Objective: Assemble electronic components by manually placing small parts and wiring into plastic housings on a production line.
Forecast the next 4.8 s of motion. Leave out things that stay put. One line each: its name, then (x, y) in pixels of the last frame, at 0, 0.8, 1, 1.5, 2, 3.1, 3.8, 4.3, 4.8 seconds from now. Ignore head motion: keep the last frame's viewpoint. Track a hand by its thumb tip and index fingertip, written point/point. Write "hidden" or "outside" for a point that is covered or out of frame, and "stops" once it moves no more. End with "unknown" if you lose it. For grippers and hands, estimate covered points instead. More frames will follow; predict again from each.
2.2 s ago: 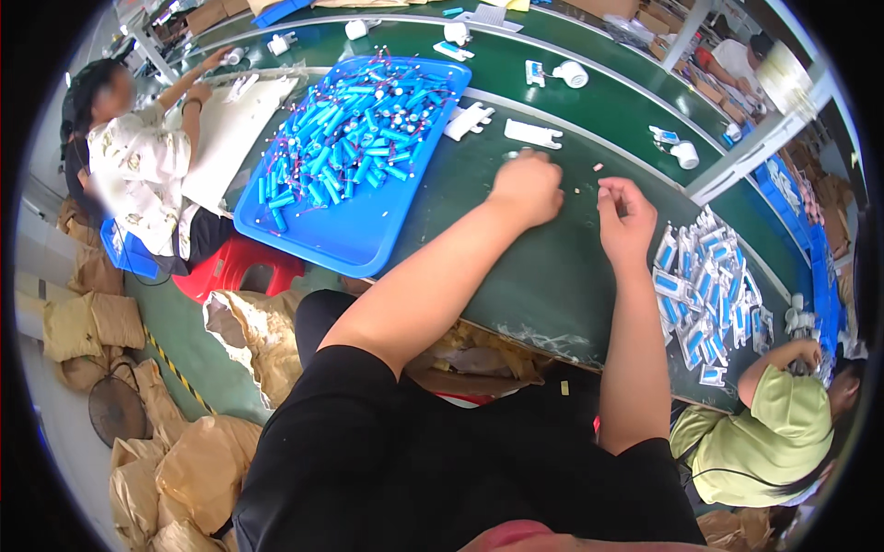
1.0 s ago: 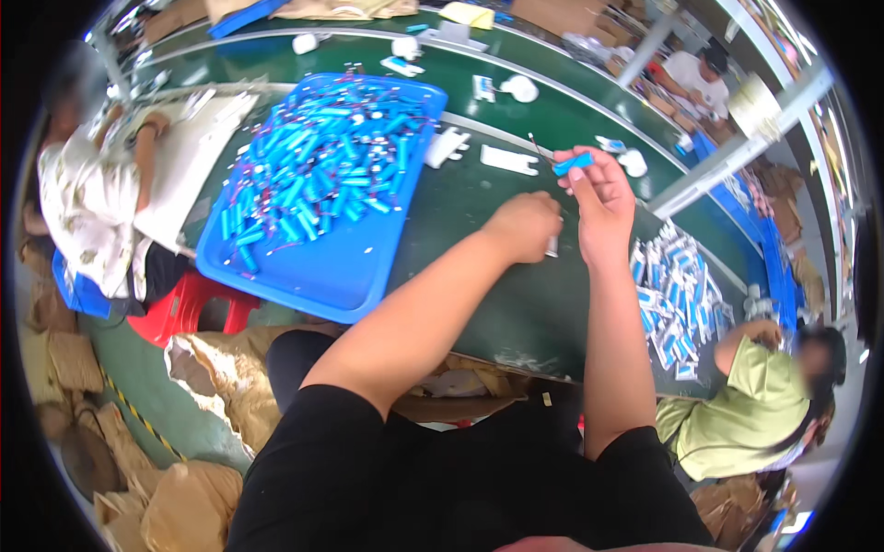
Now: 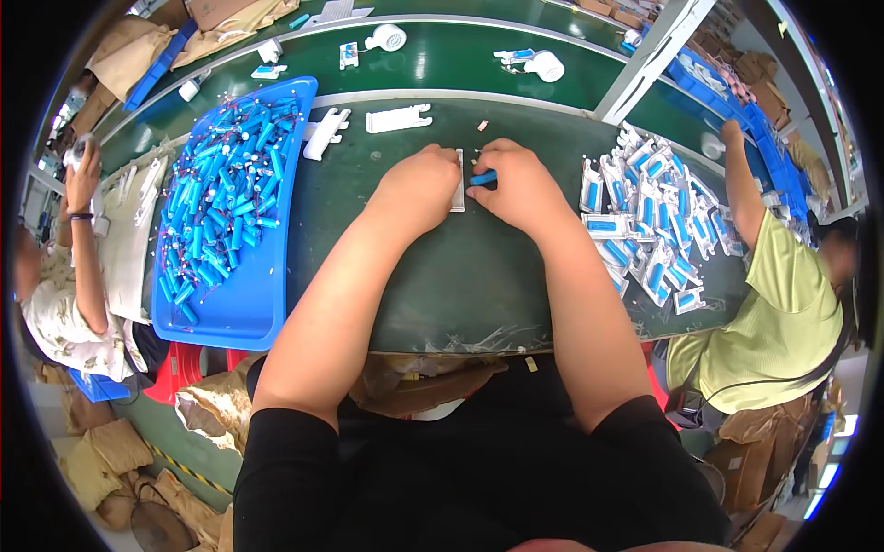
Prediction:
blue battery with wire lead: (482, 178) (486, 165) (461, 169) (478, 144) (493, 156) (438, 199) (474, 189) (502, 182) (502, 182)
white plastic housing: (457, 182) (454, 192) (441, 153) (446, 157) (439, 215) stops
white plastic housing: hidden (355, 196) (355, 196) (355, 196) (355, 196) (358, 209) (391, 271) (371, 236) (373, 237)
yellow tape backing strip: hidden hidden (437, 140) (447, 155) (537, 300) hidden hidden hidden hidden
left hand: (439, 190)/(447, 181) (439, 176)/(447, 164) (422, 138)/(424, 130) (429, 153)/(431, 145) (532, 287)/(530, 284) (384, 266)/(361, 220) (372, 285)/(369, 271) (364, 259)/(363, 245) (369, 263)/(362, 249)
right hand: (478, 189)/(479, 175) (477, 175)/(484, 161) (458, 178)/(459, 160) (467, 152)/(474, 136) (482, 162)/(487, 148) (436, 208)/(431, 190) (433, 166)/(438, 154) (367, 253)/(364, 180) (359, 250)/(354, 231)

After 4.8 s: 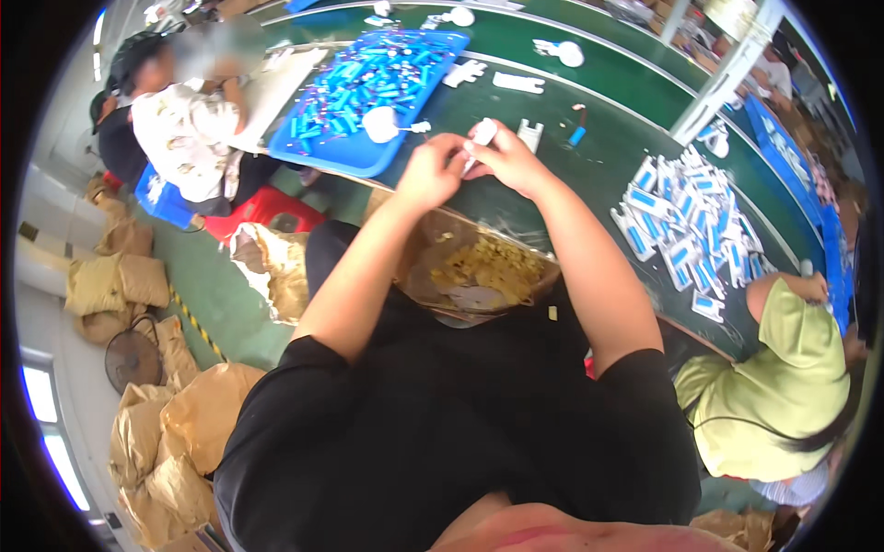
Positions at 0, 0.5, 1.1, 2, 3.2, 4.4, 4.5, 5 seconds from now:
blue battery with wire lead: hidden (450, 144) (402, 136) (431, 238) hidden hidden hidden (529, 314)
round white lamp head with wires: (381, 124) (381, 124) (381, 124) (375, 154) hidden (447, 360) (448, 360) (439, 345)
left hand: (468, 155)/(467, 147) (450, 141)/(455, 153) (400, 133)/(418, 135) (380, 252)/(384, 212) (488, 340)/(483, 337) (467, 325)/(462, 345) (467, 324)/(461, 344) (431, 272)/(439, 297)
right hand: (465, 144)/(466, 135) (471, 147)/(465, 146) (504, 126)/(513, 103) (413, 192)/(404, 195) (499, 336)/(499, 359) (480, 351)/(471, 351) (485, 350)/(474, 350) (539, 317)/(534, 317)

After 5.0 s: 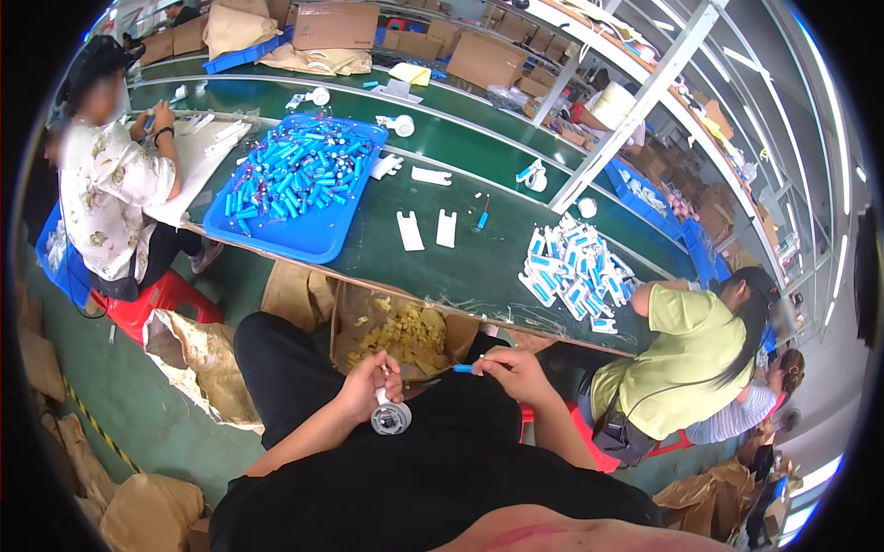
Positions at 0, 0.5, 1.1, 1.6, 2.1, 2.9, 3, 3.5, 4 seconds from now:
blue battery with wire lead: (482, 219) (482, 219) (482, 219) (483, 222) (497, 196) (505, 219) (504, 219) (505, 213) (507, 207)
blue battery with wire lead: (466, 368) (507, 122) hidden hidden hidden hidden hidden hidden hidden
round white lamp head with wires: (391, 417) (385, 408) (383, 401) (450, 247) (464, 232) stops
left hand: (380, 349)/(392, 370) (378, 371)/(381, 362) (374, 353)/(390, 357) (453, 188)/(468, 192) (465, 183)/(474, 188) (480, 188)/(486, 186) unknown
right hand: (483, 366)/(478, 367) (553, 73)/(545, 74) (480, 169)/(478, 162) (486, 219)/(492, 208) (491, 201)/(496, 194) (493, 196)/(487, 196) (491, 196)/(485, 196) stops

